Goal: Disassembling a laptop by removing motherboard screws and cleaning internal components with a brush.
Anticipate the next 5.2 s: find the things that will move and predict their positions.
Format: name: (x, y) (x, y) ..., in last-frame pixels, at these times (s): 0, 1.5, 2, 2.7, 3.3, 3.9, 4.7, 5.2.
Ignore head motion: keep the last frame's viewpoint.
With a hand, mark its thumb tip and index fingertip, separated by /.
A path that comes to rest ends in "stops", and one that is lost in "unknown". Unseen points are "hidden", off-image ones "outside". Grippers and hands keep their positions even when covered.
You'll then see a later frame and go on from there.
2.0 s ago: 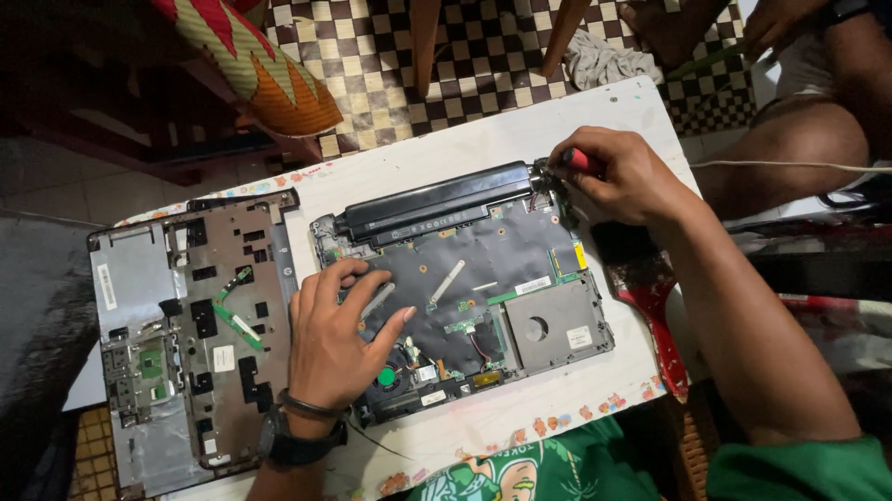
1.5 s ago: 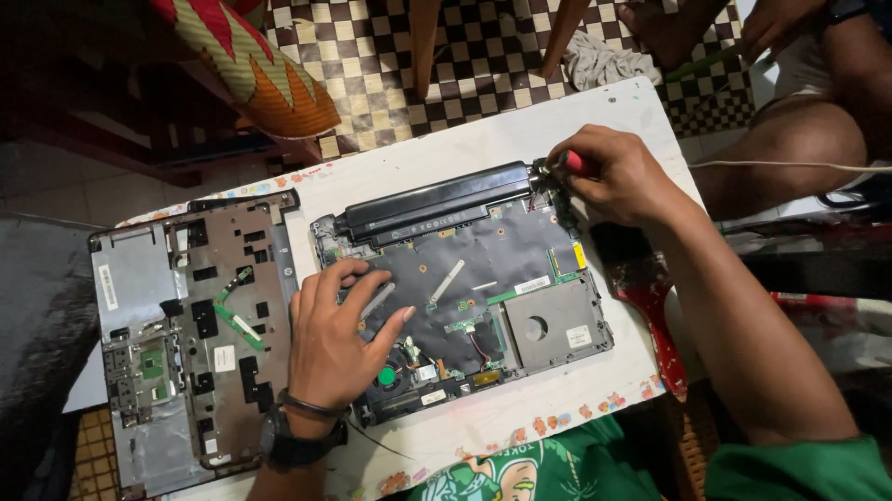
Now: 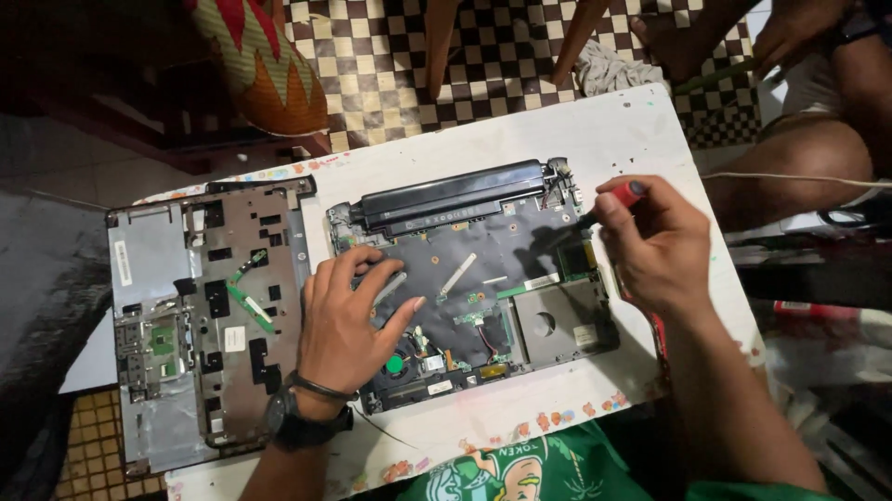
red-handled screwdriver: (610, 203) hidden hidden hidden hidden hidden (511, 351) hidden
red-handled paintbrush: (658, 331) (658, 331) (658, 331) (658, 331) (658, 331) (622, 294) (329, 378) (294, 318)
left hand: (419, 301)/(399, 269) (389, 283)/(393, 244) (397, 288)/(400, 259) (396, 287)/(401, 260) (395, 288)/(400, 254) (349, 270)/(347, 245) (324, 269)/(325, 241) (297, 269)/(304, 242)
right hand: (603, 200)/(601, 189) (531, 354)/(522, 331) (503, 374)/(486, 330) (511, 376)/(487, 325) (598, 319)/(621, 316) (666, 325)/(691, 292) (502, 367)/(471, 330) (472, 315)/(444, 258)

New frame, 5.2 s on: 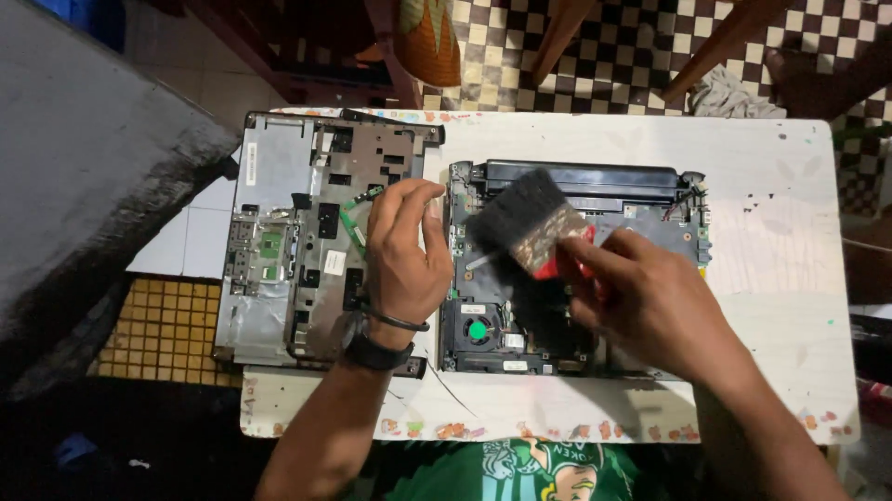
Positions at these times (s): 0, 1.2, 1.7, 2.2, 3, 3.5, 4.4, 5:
red-handled screwdriver: hidden hidden (664, 421) hidden hidden hidden (609, 320) (656, 401)
red-handled paintbrush: (553, 246) (559, 337) (588, 391) (606, 400) (669, 332) (636, 362) (572, 283) (598, 367)
left hand: (426, 213)/(440, 190) (434, 209)/(439, 191) (471, 223)/(460, 203) (477, 234)/(465, 204) stops
right hand: (575, 305)/(562, 242) (622, 390)/(568, 337) (636, 437)/(594, 393) (655, 449)/(602, 401) (699, 396)/(675, 323) (663, 407)/(625, 358) (592, 333)/(576, 293) (647, 409)/(609, 352)

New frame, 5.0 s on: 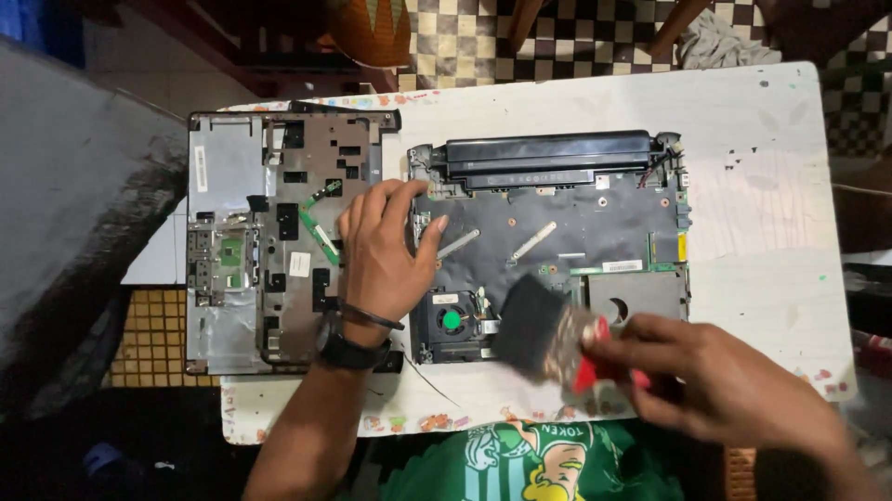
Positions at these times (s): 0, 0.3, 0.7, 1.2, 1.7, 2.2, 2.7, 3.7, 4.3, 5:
red-handled screwdriver: (640, 379) (646, 410) hidden hidden hidden hidden (789, 443) (772, 373) hidden hidden
red-handled paintbrush: (576, 351) (576, 382) (513, 398) (605, 378) (659, 385) (713, 335) (750, 402) (765, 341) (761, 337) (715, 407)
right hand: (632, 387)/(590, 331) (640, 425)/(585, 384) (570, 429)/(528, 388) (644, 437)/(609, 379) (693, 447)/(642, 389) (711, 405)/(685, 342) (770, 461)/(707, 405) (755, 399)/(727, 345) (750, 394)/(719, 329) (746, 441)/(696, 405)

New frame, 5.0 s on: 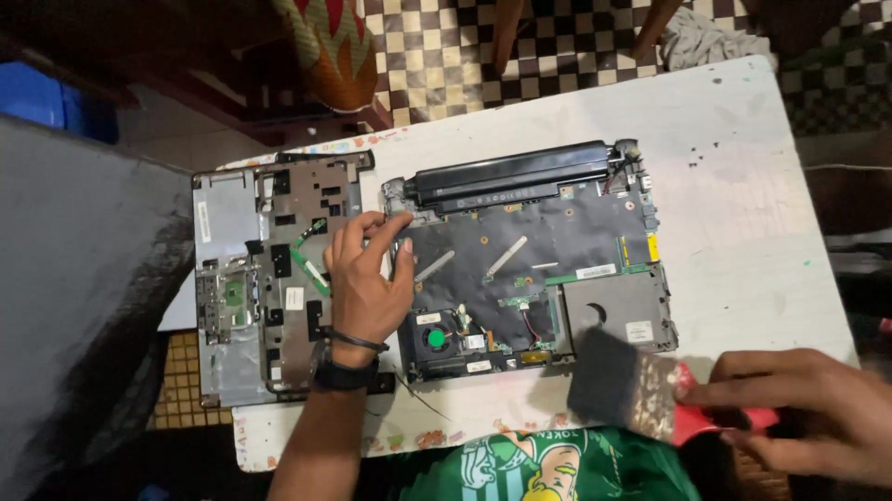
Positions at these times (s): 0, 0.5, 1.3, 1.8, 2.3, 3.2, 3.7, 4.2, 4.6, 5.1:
red-handled screwdriver: hidden (797, 319) (752, 317) (674, 257) (526, 200) (499, 225) (478, 221) (474, 220) stops
red-handled paintbrush: (662, 399) (734, 273) (721, 285) (665, 280) stops
right hand: (729, 435)/(680, 402) (758, 326)/(757, 278) (720, 343)/(745, 302) (642, 275)/(649, 243) (513, 203)/(522, 196) (493, 243)/(485, 225) (467, 238)/(459, 202) (472, 224)/(453, 196) (461, 245)/(452, 208) (454, 257)/(452, 208)

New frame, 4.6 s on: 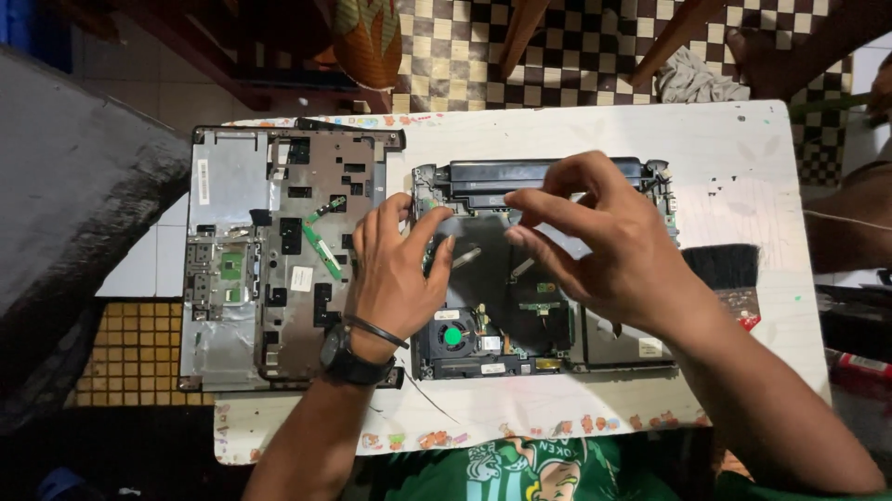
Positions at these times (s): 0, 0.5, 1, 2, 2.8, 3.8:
red-handled screwdriver: (530, 218) (530, 219) (528, 221) (548, 221) stops
right hand: (516, 242)/(513, 203) (507, 254)/(513, 203) (522, 225)/(517, 178) (538, 232)/(539, 211) stops

